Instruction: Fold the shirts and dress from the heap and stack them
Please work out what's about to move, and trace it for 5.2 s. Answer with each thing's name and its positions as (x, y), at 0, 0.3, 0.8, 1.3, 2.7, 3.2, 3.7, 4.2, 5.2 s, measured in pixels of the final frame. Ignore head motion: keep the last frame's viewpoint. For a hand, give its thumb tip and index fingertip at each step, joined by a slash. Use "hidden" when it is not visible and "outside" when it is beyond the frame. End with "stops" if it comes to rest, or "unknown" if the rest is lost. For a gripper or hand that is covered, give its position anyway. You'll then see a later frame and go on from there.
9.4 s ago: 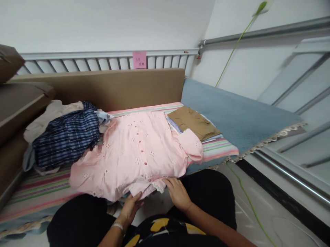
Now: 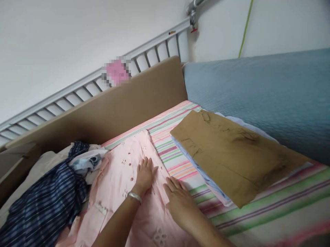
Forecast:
pink embroidered button-up shirt: (131, 209) (131, 206) (136, 193) (135, 204) (117, 244) (116, 232) (120, 229) outside (135, 206)
left hand: (155, 167)/(150, 159) (152, 159)/(149, 151) (153, 141)/(151, 136) (152, 145)/(147, 137) outside outside outside outside (135, 144)/(140, 144)
right hand: (168, 202)/(162, 184) (166, 204)/(164, 184) (164, 203)/(162, 187) (167, 207)/(163, 187) outside (170, 244)/(163, 222) (170, 241)/(163, 220) outside/(146, 244) (174, 211)/(161, 190)

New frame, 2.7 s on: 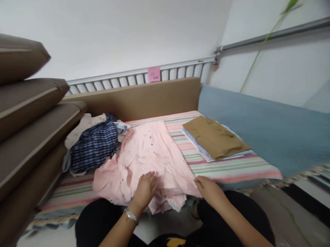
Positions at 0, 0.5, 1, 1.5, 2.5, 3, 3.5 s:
pink embroidered button-up shirt: (150, 161) (145, 160) (145, 162) (146, 159) (157, 152) (155, 150) (156, 150)
left hand: (154, 181)/(157, 176) (118, 168)/(121, 164) (108, 180)/(109, 179) (113, 158)/(112, 162) (159, 123)/(161, 125) (162, 123)/(163, 127) (162, 123)/(162, 126)
right hand: (196, 181)/(192, 182) (175, 170)/(171, 164) (175, 170)/(171, 163) (171, 167)/(166, 163) (180, 158)/(173, 150) (178, 162)/(175, 155) (184, 157)/(178, 151)

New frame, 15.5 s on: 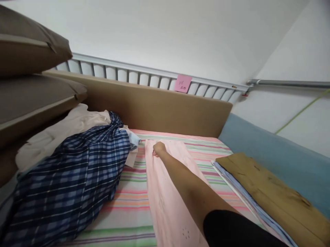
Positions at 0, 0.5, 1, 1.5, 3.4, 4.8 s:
pink embroidered button-up shirt: (175, 202) (189, 235) (199, 231) (208, 246) (193, 226) outside
right hand: (151, 147)/(152, 150) (188, 183)/(183, 178) outside outside outside outside

